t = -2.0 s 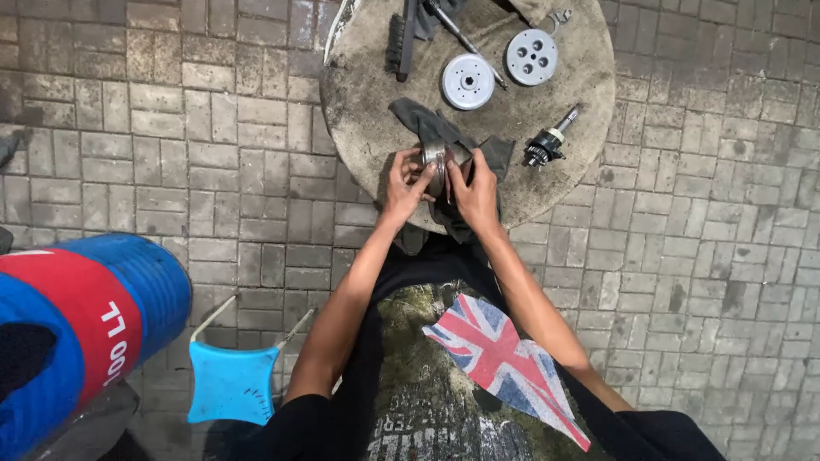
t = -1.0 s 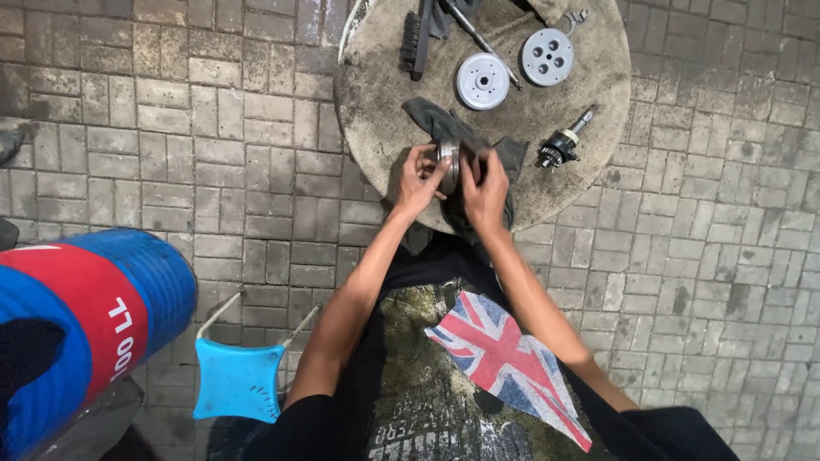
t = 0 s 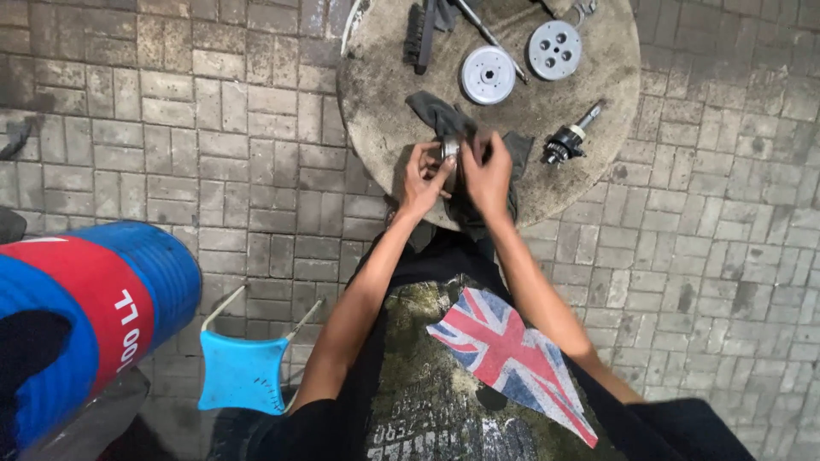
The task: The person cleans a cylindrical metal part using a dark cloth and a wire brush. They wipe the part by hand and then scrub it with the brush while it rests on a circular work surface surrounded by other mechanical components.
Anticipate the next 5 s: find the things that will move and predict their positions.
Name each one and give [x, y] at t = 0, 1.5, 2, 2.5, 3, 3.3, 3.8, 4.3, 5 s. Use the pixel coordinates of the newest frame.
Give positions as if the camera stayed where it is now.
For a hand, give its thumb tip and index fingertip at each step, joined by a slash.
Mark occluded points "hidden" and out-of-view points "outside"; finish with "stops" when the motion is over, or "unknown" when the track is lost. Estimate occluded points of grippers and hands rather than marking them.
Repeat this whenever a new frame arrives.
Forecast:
folded reddish-brown sandpaper: [473, 142] [474, 144] [480, 143] [478, 144] [479, 146] [483, 144] [480, 150] [481, 150] [475, 162]

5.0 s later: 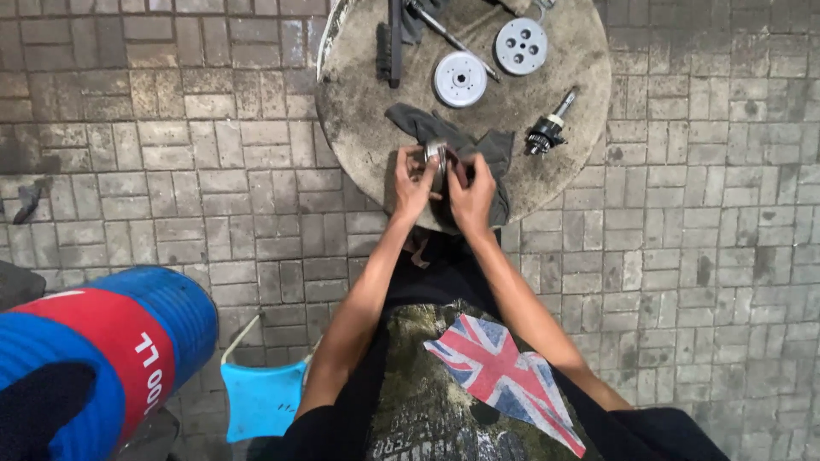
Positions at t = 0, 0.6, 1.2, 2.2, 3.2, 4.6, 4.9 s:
folded reddish-brown sandpaper: [457, 164] [457, 150] [456, 139] [457, 176] [458, 195] [458, 168] [463, 183]
right hand: [449, 164]/[460, 166] [448, 151]/[459, 149] [445, 137]/[457, 141] [452, 166]/[459, 177] [448, 185]/[454, 190] [450, 163]/[459, 170] [455, 175]/[461, 185]

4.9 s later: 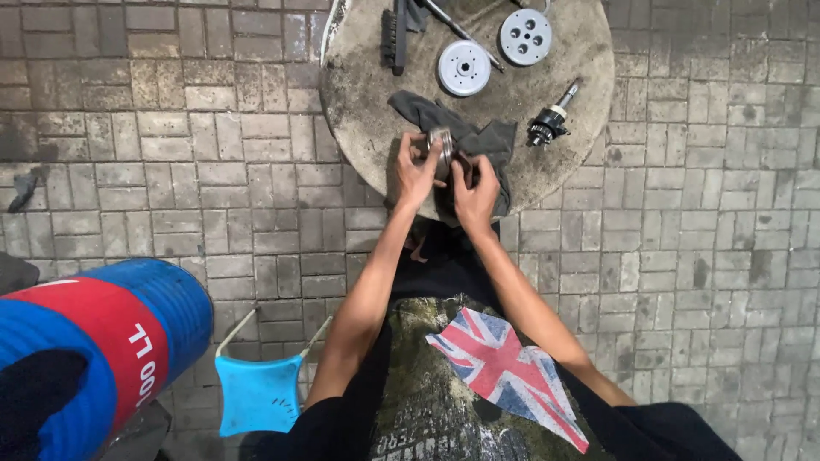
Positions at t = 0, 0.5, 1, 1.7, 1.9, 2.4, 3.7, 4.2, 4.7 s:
folded reddish-brown sandpaper: [465, 168] [465, 160] [476, 181] [465, 163] [464, 151] [463, 124] [460, 157] stops
left hand: [439, 139]/[424, 138] [439, 141]/[425, 138] [441, 140]/[422, 136] [440, 136]/[424, 140] [441, 140]/[424, 141] [442, 158]/[427, 153] [432, 146]/[420, 147] [435, 149]/[423, 152] [439, 151]/[428, 159]
right hand: [458, 160]/[463, 170] [453, 152]/[463, 163] [475, 175]/[486, 171] [456, 162]/[461, 161] [456, 152]/[464, 159] [460, 116]/[467, 129] [454, 157]/[463, 178] [449, 163]/[464, 176] [452, 157]/[466, 176]

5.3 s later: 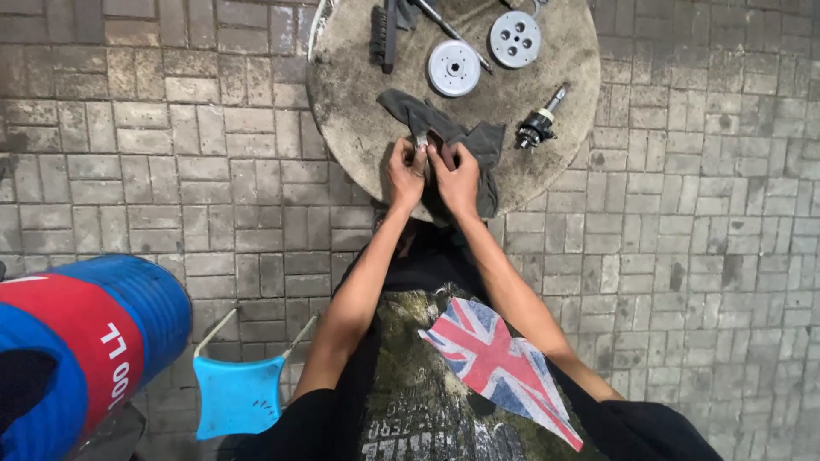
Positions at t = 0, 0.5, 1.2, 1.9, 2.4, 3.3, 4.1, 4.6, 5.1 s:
folded reddish-brown sandpaper: [441, 146] [445, 152] [443, 152] [447, 161] [449, 161] [453, 167] [458, 156] [504, 154] [487, 98]
left hand: [423, 145]/[416, 155] [426, 148]/[418, 158] [429, 150]/[421, 157] [429, 149]/[421, 158] [433, 154]/[423, 161] [433, 151]/[422, 161] [438, 158]/[423, 164] [431, 153]/[421, 161] [430, 164]/[385, 153]
right hand: [431, 148]/[444, 162] [435, 152]/[449, 168] [435, 151]/[449, 169] [440, 164]/[451, 177] [440, 158]/[451, 174] [441, 171]/[456, 181] [448, 154]/[460, 164] [499, 148]/[508, 144] [476, 146]/[486, 124]

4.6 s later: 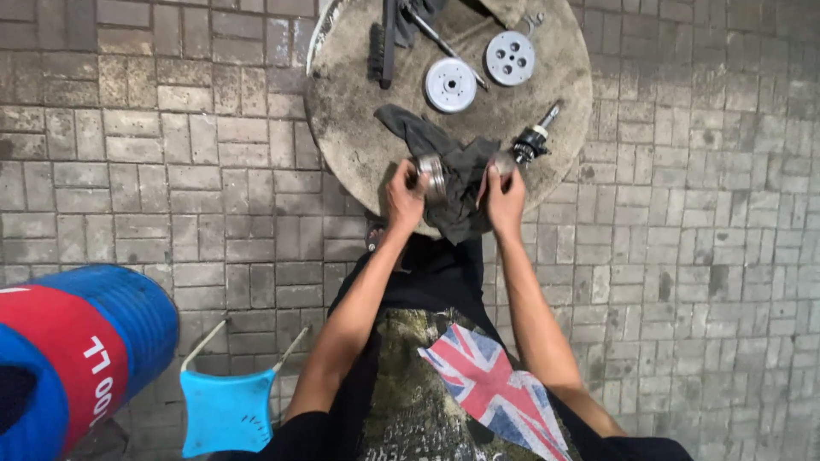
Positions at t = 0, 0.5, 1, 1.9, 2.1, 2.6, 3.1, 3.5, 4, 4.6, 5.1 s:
cylindrical metal clutch drum: [429, 181] [409, 176] [406, 178] [451, 148] [455, 139] [462, 135] [463, 144] [464, 143] [462, 145] [454, 154] [429, 169]
folded reddish-brown sandpaper: [497, 172] [483, 117] stops
dark grey cleaning cloth: [455, 169] [448, 166] [458, 162] [493, 162] [486, 147] [487, 129] [496, 143] [499, 122] [497, 149] [497, 167] [475, 152]
left hand: [426, 171]/[416, 178] [424, 181]/[380, 170] [419, 188]/[396, 169] [461, 162]/[444, 127] [464, 145]/[449, 123] [442, 133]/[441, 122] [461, 151]/[450, 125] [456, 147]/[448, 121] [464, 150]/[445, 119] [464, 170]/[442, 132] [430, 177]/[420, 152]
right hand: [492, 167]/[502, 162] [470, 164]/[479, 143] [487, 162]/[500, 164] [485, 135]/[482, 126] [466, 166]/[460, 149] [449, 187]/[449, 160] [476, 147]/[490, 121] [465, 159]/[461, 143] [473, 138]/[479, 116] [487, 131]/[476, 125] [455, 150]/[448, 150]

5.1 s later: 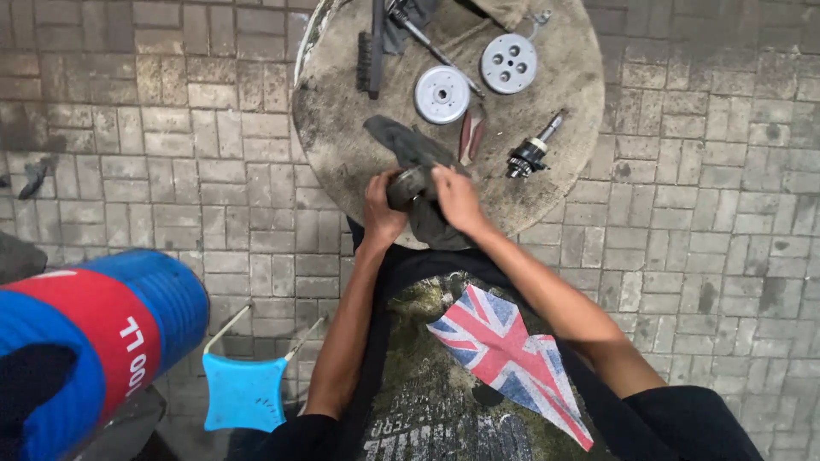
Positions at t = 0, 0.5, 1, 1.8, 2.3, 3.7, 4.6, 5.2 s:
cylindrical metal clutch drum: [409, 188] [406, 192] [403, 189] [410, 183] [432, 180] [405, 146] [421, 166] [430, 178]
dark grey cleaning cloth: [432, 186] [431, 174] [425, 187] [441, 178] [434, 209] [426, 147] [444, 185] [437, 190]
left hand: [410, 197]/[399, 171] [406, 193]/[397, 173] [404, 198]/[396, 170] [404, 175]/[418, 167] [396, 172]/[410, 152] [367, 123]/[393, 120] [381, 155]/[403, 139] [454, 188]/[415, 166]
right hand: [434, 170]/[432, 168] [405, 194]/[407, 170] [424, 158]/[412, 154] [445, 177]/[443, 148] [453, 143]/[445, 134] [427, 173]/[442, 139] [453, 184]/[454, 154] [441, 176]/[429, 139]

